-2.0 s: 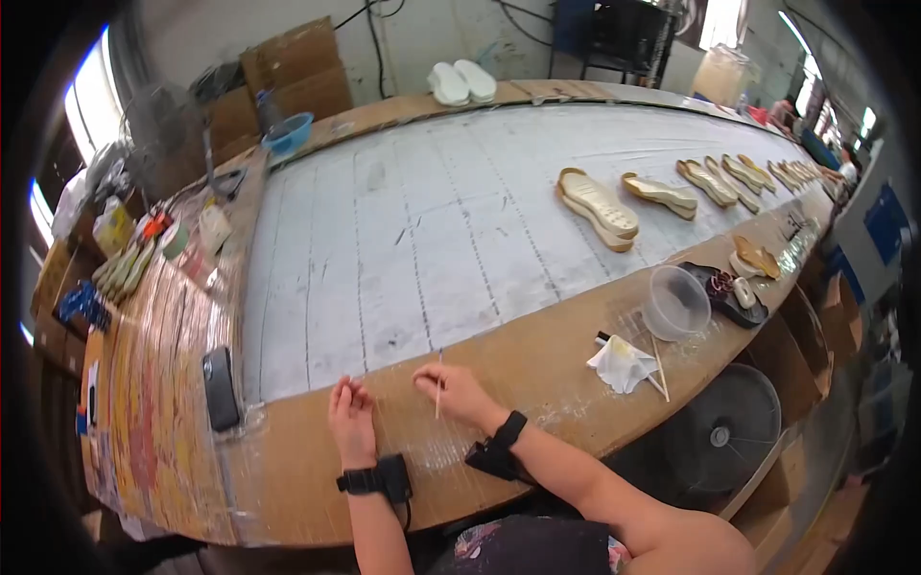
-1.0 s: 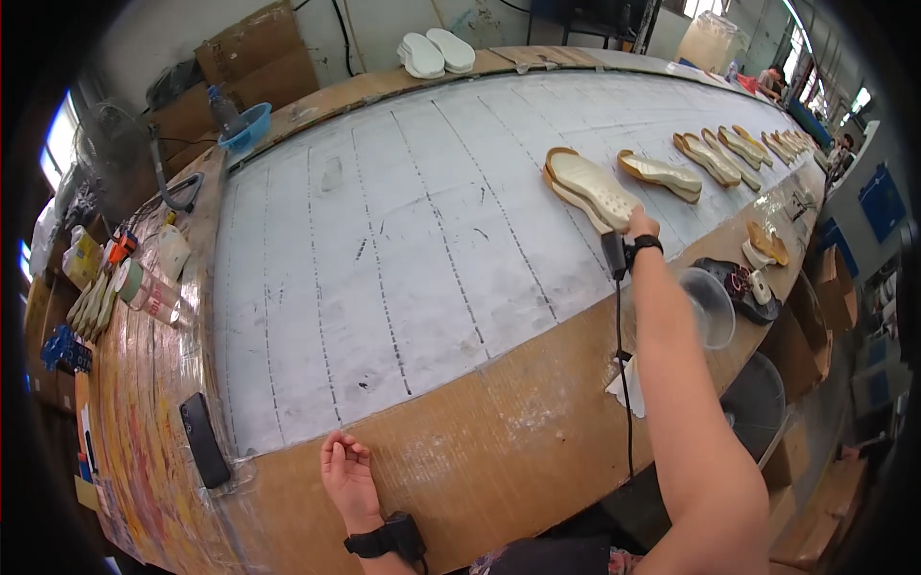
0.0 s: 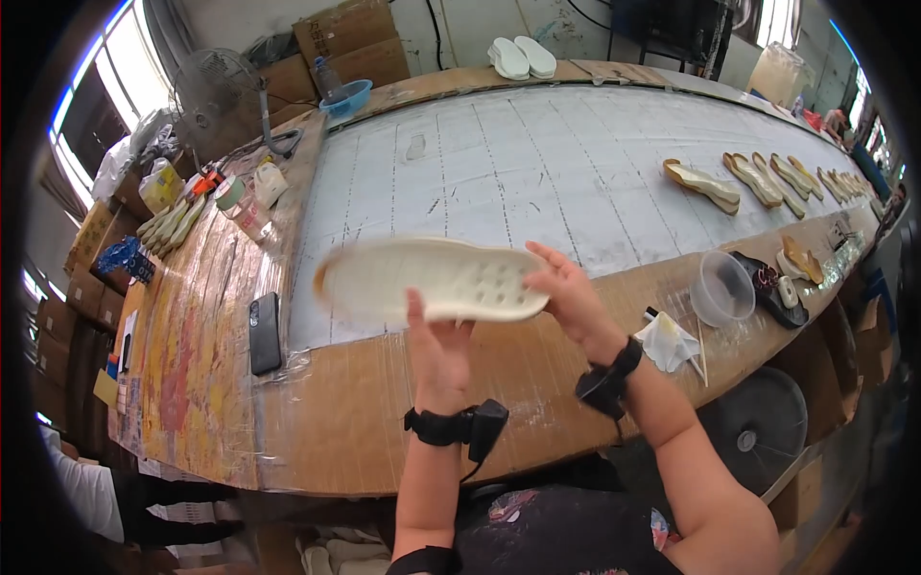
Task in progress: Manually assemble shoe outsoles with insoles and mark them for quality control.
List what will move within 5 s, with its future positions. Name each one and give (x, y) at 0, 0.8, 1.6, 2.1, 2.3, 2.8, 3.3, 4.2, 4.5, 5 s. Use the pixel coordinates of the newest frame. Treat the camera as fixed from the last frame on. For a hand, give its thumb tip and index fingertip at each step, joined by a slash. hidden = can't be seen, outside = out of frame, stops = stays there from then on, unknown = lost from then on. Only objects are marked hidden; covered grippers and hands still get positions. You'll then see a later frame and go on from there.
thin pen refill with blue tip: hidden (548, 399) (538, 401) (564, 383) (550, 374) (540, 303) (538, 305) (582, 210) hidden hidden
pair of white and tan shoe soles: (432, 282) (414, 383) (456, 414) (468, 425) (468, 417) (447, 389) (460, 383) (472, 360) stops
white and tan shoe sole with yellow accent: (702, 181) (702, 181) (702, 181) (702, 181) (702, 181) (702, 181) (702, 181) (702, 181) (702, 181) (671, 180)
white and tan shoe sole with yellow accent: (702, 193) (702, 193) (702, 193) (702, 193) (702, 193) (702, 193) (702, 193) (702, 193) (702, 193) (669, 191)
left hand: (411, 298)/(433, 276) (400, 398)/(423, 374) (439, 411)/(458, 378) (450, 427)/(461, 402) (446, 419)/(452, 391) (426, 400)/(397, 372) (402, 400)/(393, 383) (382, 406)/(387, 404) (382, 414)/(389, 418) (375, 425)/(381, 428)
right hand: (527, 274)/(521, 253) (514, 419)/(501, 346) (487, 397)/(469, 351) (505, 379)/(486, 366) (497, 368)/(474, 352) (524, 288)/(518, 288) (534, 284)/(524, 303) (559, 223)/(563, 225) (652, 179)/(666, 179) (710, 192)/(722, 216)

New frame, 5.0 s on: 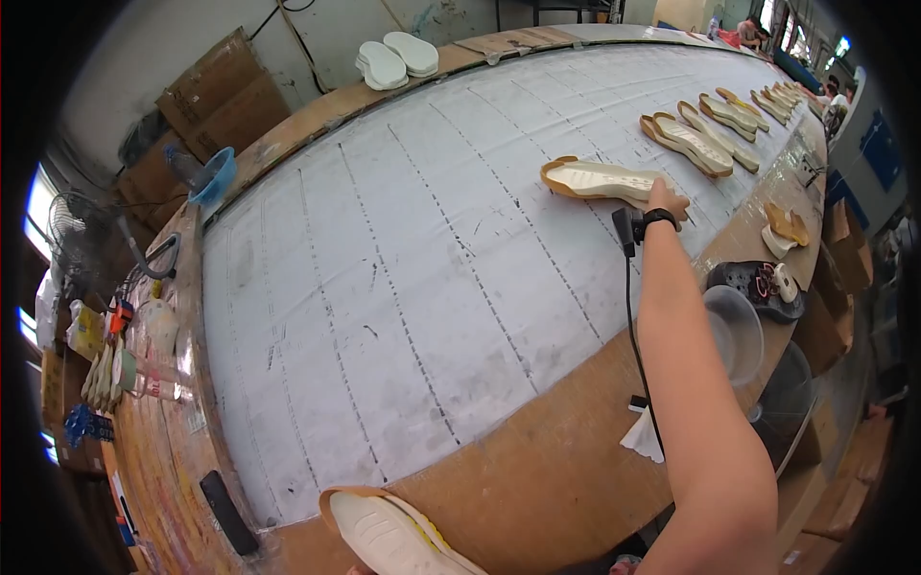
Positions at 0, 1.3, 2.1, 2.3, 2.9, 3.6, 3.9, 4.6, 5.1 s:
white and tan shoe sole with yellow accent: (607, 178) outside outside outside outside outside outside hidden outside
white and tan shoe sole with yellow accent: (607, 194) outside outside outside outside outside outside outside outside
left hand: (358, 572)/(365, 570) outside/(341, 573) outside outside outside outside outside outside outside
right hand: (657, 176)/(676, 199) outside outside outside outside outside outside outside outside

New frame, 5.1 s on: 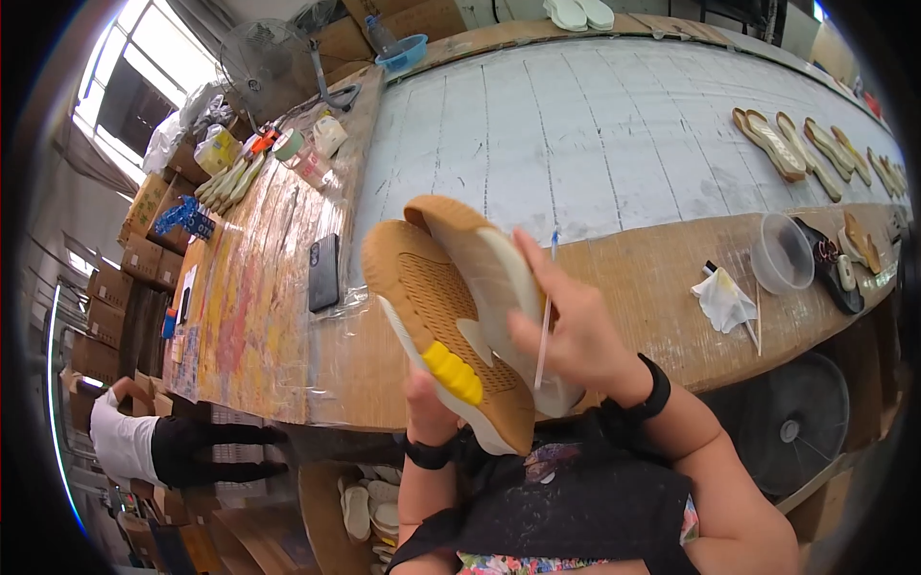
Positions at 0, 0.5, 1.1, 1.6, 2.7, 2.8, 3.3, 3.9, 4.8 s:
thin pen refill with blue tip: (547, 309) (529, 275) (505, 401) (548, 397) (558, 411) (589, 397) (644, 351) hidden hidden
white and tan shoe sole with yellow accent: (443, 338) (404, 359) (418, 376) (447, 390) (433, 398) (428, 388) (470, 301) hidden hidden
white and tan shoe sole with yellow accent: (497, 299) (504, 308) (526, 307) stops
pair of white and tan shoe soles: (768, 144) (768, 144) (768, 144) (768, 144) (768, 144) (768, 144) (768, 144) (768, 144) (749, 151)
left hand: (433, 356)/(455, 312) (393, 365)/(392, 324) (434, 407)/(409, 331) (479, 411)/(432, 333) (414, 377)/(384, 348) (389, 357)/(375, 333) (467, 309)/(399, 254) (462, 320)/(471, 296) (433, 338)/(432, 334)
right hand: (527, 306)/(525, 231) (511, 274)/(507, 232) (462, 421)/(437, 358) (489, 398)/(477, 383) (507, 401)/(491, 371) (528, 409)/(514, 359) (587, 330)/(554, 330) unknown

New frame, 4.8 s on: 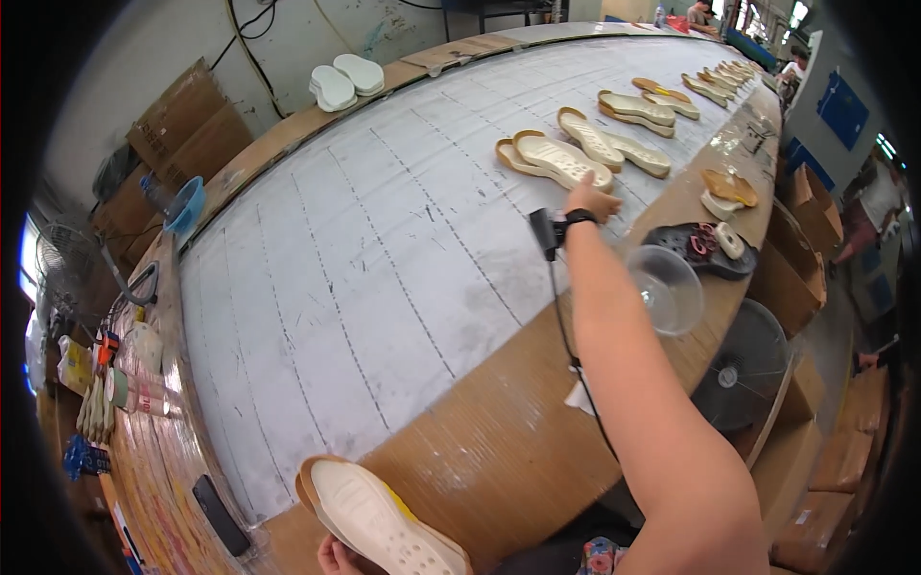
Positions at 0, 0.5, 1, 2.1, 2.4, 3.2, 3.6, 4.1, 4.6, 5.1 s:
pair of white and tan shoe soles: (554, 161) (537, 151) (343, 282) outside outside outside outside outside outside outside
left hand: (339, 545)/(336, 536) (341, 540)/(340, 533) (335, 574)/(293, 540) outside/(363, 574) outside/(389, 567) outside/(415, 573) outside outside outside outside
right hand: (595, 179)/(618, 195) (578, 158)/(591, 164) (416, 303)/(393, 309) outside outside outside outside outside outside outside

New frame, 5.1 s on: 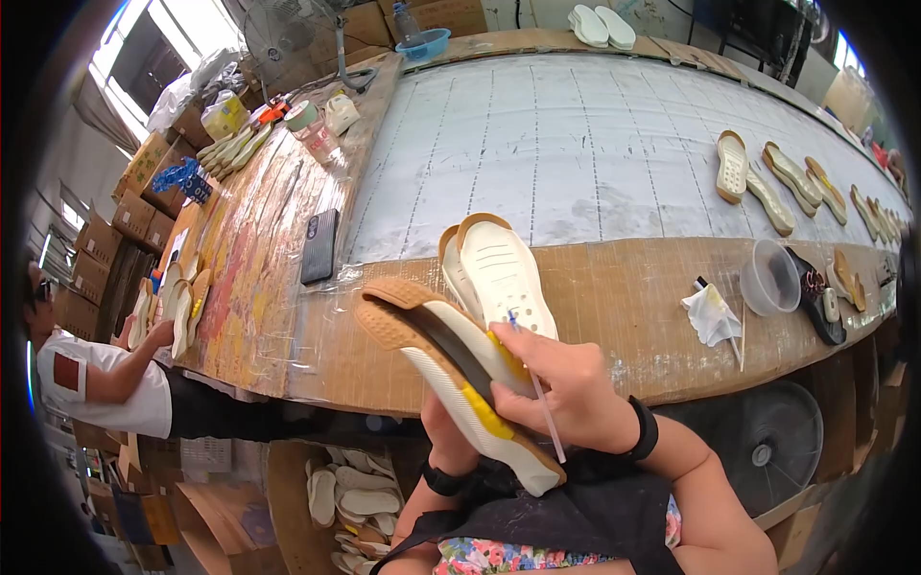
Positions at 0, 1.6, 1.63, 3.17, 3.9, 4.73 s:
thin pen refill with blue tip: (538, 385) (598, 356) (605, 353) hidden hidden hidden
pair of white and tan shoe soles: (460, 381) (478, 339) (485, 337) hidden (838, 397) (769, 426)
left hand: (441, 383)/(470, 345) (420, 315)/(446, 293) (423, 311)/(448, 291) (553, 367)/(567, 315) (506, 305)/(502, 275) (517, 317)/(522, 317)
right hand: (508, 384)/(503, 331) (559, 370)/(547, 296) (561, 360)/(549, 289) unknown

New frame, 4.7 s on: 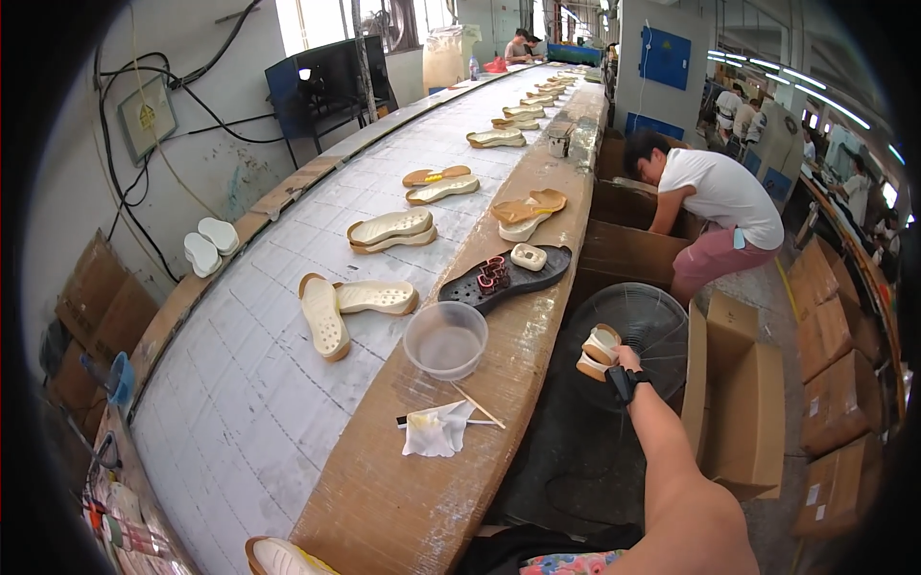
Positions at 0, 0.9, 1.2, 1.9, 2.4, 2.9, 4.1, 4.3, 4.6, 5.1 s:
pair of white and tan shoe soles: (600, 352) (672, 247) (675, 232) (691, 158) hidden hidden hidden hidden hidden hidden
pair of white and tan shoe soles: (348, 308) (348, 308) (348, 308) (348, 308) (336, 323) (372, 301) outside outside outside outside
right hand: (612, 345)/(606, 345) (681, 246)/(683, 248) (687, 229)/(689, 233) (696, 178)/(686, 177) (319, 337)/(332, 333) (390, 286)/(398, 281) outside outside outside outside

